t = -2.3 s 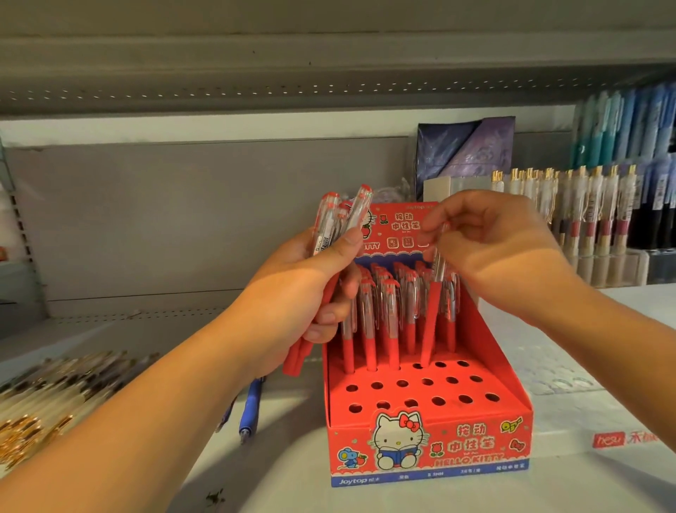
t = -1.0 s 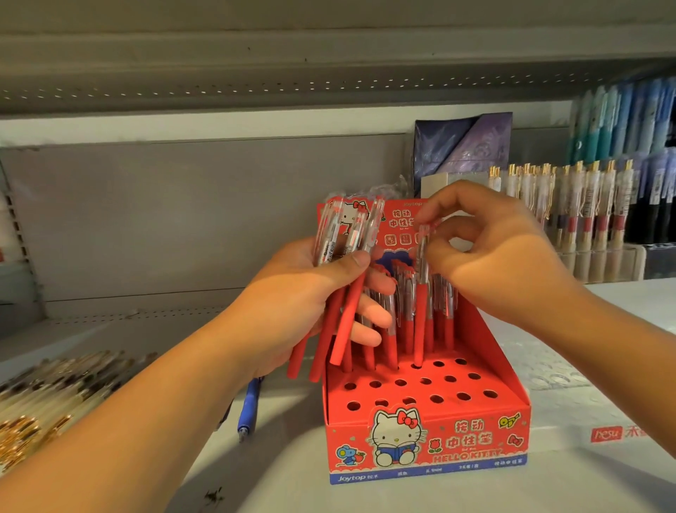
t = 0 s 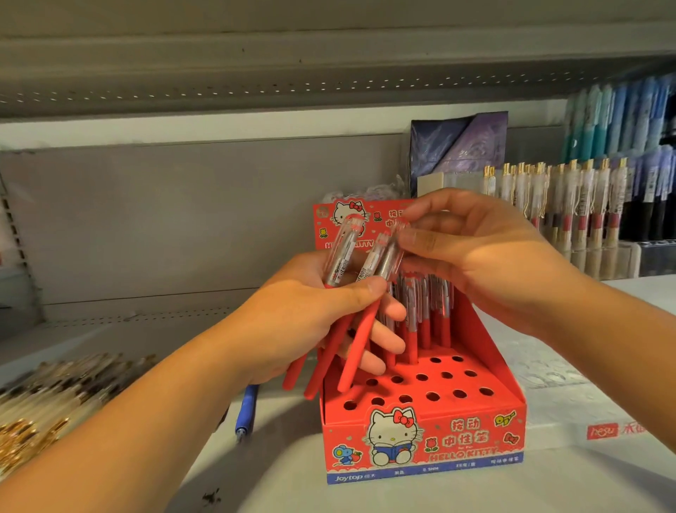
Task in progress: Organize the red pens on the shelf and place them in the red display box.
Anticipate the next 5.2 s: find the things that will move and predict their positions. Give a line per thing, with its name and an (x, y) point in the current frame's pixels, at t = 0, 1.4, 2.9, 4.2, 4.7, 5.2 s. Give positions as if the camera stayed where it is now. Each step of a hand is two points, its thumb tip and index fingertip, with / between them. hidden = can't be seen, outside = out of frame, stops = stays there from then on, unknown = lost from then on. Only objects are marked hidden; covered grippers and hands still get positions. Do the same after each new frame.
red gel pen: (372, 307) (432, 311) (433, 322) stops
red gel pen: (344, 319) (347, 309) (451, 288) (456, 322) stops
red gel pen: (322, 301) (313, 290) (317, 282) (368, 326) (375, 291) (359, 316)
left hand: (386, 284)/(392, 287) (368, 266)/(382, 258) (340, 242)/(353, 248) (399, 310)/(378, 260) (367, 274)/(334, 260) (358, 284)/(367, 285)
right hand: (404, 242)/(401, 219) (423, 271)/(426, 276) (432, 229)/(429, 218) (386, 257)/(386, 240) (397, 235)/(405, 216) (373, 268)/(376, 250)

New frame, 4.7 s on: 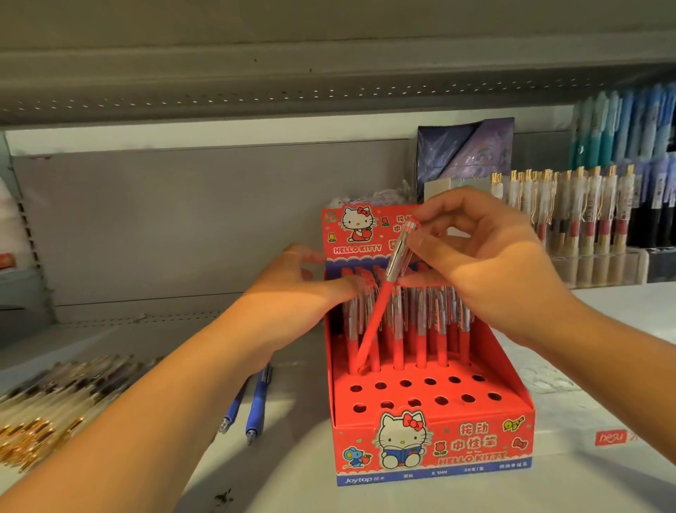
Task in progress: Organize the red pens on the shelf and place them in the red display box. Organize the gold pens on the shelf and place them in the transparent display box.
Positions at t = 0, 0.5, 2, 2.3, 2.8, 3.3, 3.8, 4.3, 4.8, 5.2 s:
red gel pen: (384, 296) (369, 320) hidden hidden hidden hidden hidden hidden hidden hidden
bunch of gold pens: (32, 410) (32, 410) (32, 410) (32, 410) (32, 410) (32, 410) (32, 410) outside outside outside
left hand: (376, 279)/(343, 264) (367, 289)/(376, 290) (178, 384)/(186, 355) outside/(10, 377) outside outside (17, 378)/(26, 387) (6, 406)/outside outside outside
right hand: (406, 241)/(414, 222) (383, 273)/(386, 256) (287, 366)/(258, 319) (64, 421)/(58, 384) outside/(57, 374) (41, 380)/(60, 371) (41, 394)/(51, 389) (2, 412)/(37, 395) outside/(19, 420) (3, 418)/(7, 402)

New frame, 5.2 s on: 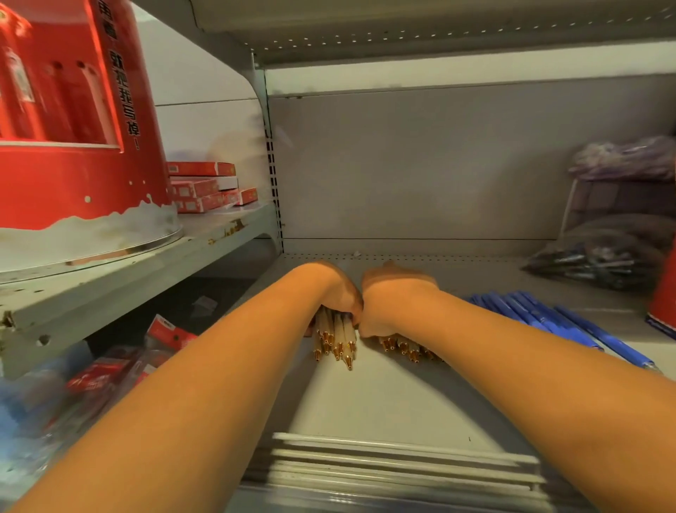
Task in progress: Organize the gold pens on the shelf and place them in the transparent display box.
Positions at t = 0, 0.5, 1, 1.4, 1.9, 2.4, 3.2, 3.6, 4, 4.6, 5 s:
bunch of gold pens: (335, 330) (330, 331) (326, 307) (437, 251) hidden outside outside outside outside outside outside
gold pen: hidden (373, 296) (392, 248) (536, 217) hidden hidden outside outside outside outside outside
left hand: (349, 321)/(336, 328) (348, 325)/(338, 327) (336, 305)/(338, 301) (466, 252)/(462, 239) unknown
right hand: (369, 324)/(376, 312) (372, 297)/(383, 301) (399, 255)/(394, 256) (522, 220)/(515, 227) unknown

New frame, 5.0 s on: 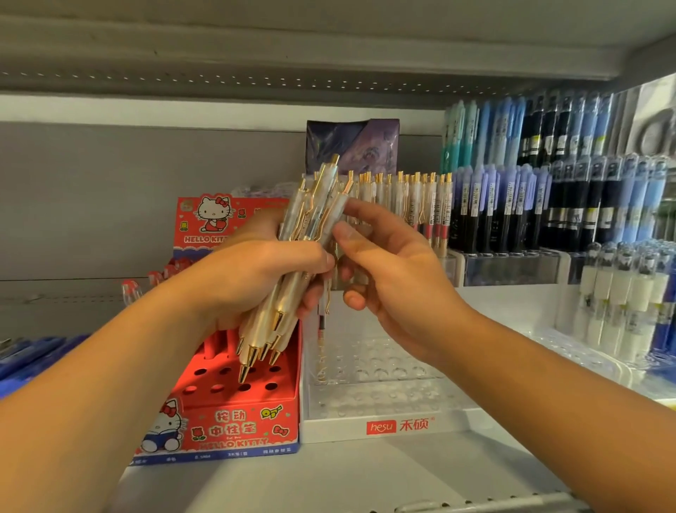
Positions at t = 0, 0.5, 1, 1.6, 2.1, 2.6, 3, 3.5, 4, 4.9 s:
gold pen: hidden (336, 266) (338, 256) (367, 260) (350, 287) (340, 302) (338, 323) stops
gold pen: hidden hidden hidden hidden hidden hidden (317, 301) (326, 296) (342, 272) (358, 297)
left hand: (338, 267)/(342, 265) (337, 266)/(354, 247) (334, 255)/(356, 231) (328, 251)/(347, 251) (332, 267)/(323, 279) (333, 270)/(333, 285) (341, 270)/(351, 268) (347, 255)/(359, 253) (317, 250)/(315, 254) (320, 249)/(308, 240)
right hand: (332, 235)/(331, 209) (346, 235)/(345, 235) (357, 226)/(354, 213) (390, 222)/(385, 209) (354, 256)/(363, 230) (339, 275)/(349, 258) (350, 254)/(337, 243) (345, 245)/(352, 234) (373, 226)/(376, 216) (356, 264)/(360, 242)

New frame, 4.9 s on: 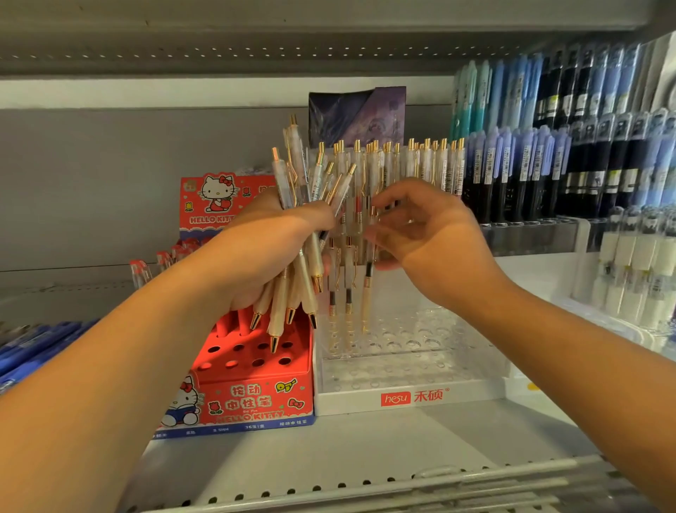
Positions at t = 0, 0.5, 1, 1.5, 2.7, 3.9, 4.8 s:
bunch of gold pens: (297, 238) (299, 240) (300, 243) (305, 244) (310, 253) (311, 258) (316, 251)
gold pen: (369, 270) (366, 295) stops
gold pen: hidden (342, 239) (369, 233) (396, 240) (383, 293) stops
gold pen: hidden hidden hidden hidden (336, 251) (406, 245) (399, 291)
right hand: (365, 238)/(369, 214) (371, 200)/(368, 188) (395, 180)/(400, 168) (392, 191)/(401, 169) (365, 222)/(358, 198) (399, 199)/(411, 186) (392, 222)/(380, 207)

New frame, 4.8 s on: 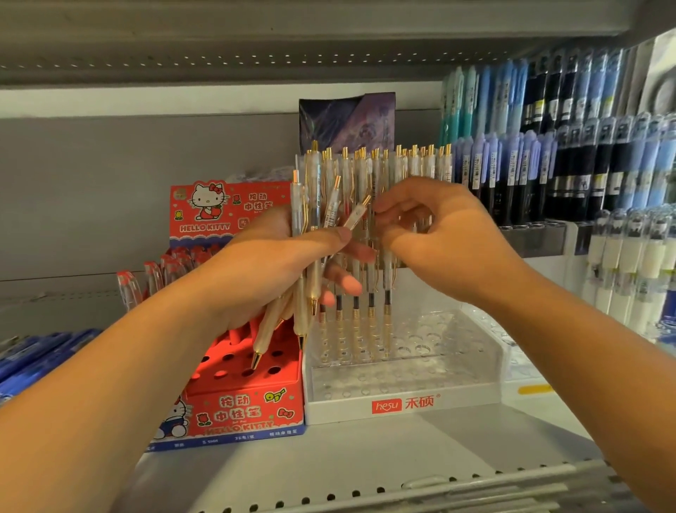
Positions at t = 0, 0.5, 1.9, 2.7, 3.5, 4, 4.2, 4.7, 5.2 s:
gold pen: (336, 249) (344, 254) (409, 256) (405, 297) stops
gold pen: hidden hidden (336, 261) (340, 273) (419, 236) (417, 276) (420, 286) (422, 295) (422, 295)
gold pen: hidden hidden hidden hidden hidden hidden hidden (339, 268) (384, 252)
left hand: (351, 230)/(357, 224) (357, 226)/(370, 221) (353, 233)/(355, 231) (361, 250)/(359, 236) (348, 217)/(359, 220) (352, 224)/(361, 230) (355, 225)/(362, 230) (367, 235)/(376, 219) (344, 215)/(364, 226)
right hand: (381, 228)/(368, 214) (371, 212)/(369, 201) (398, 210)/(396, 198) (383, 215)/(382, 200) (428, 192)/(422, 165) (424, 237)/(408, 221) (419, 242)/(412, 231) (353, 238)/(350, 212) (413, 201)/(404, 172)

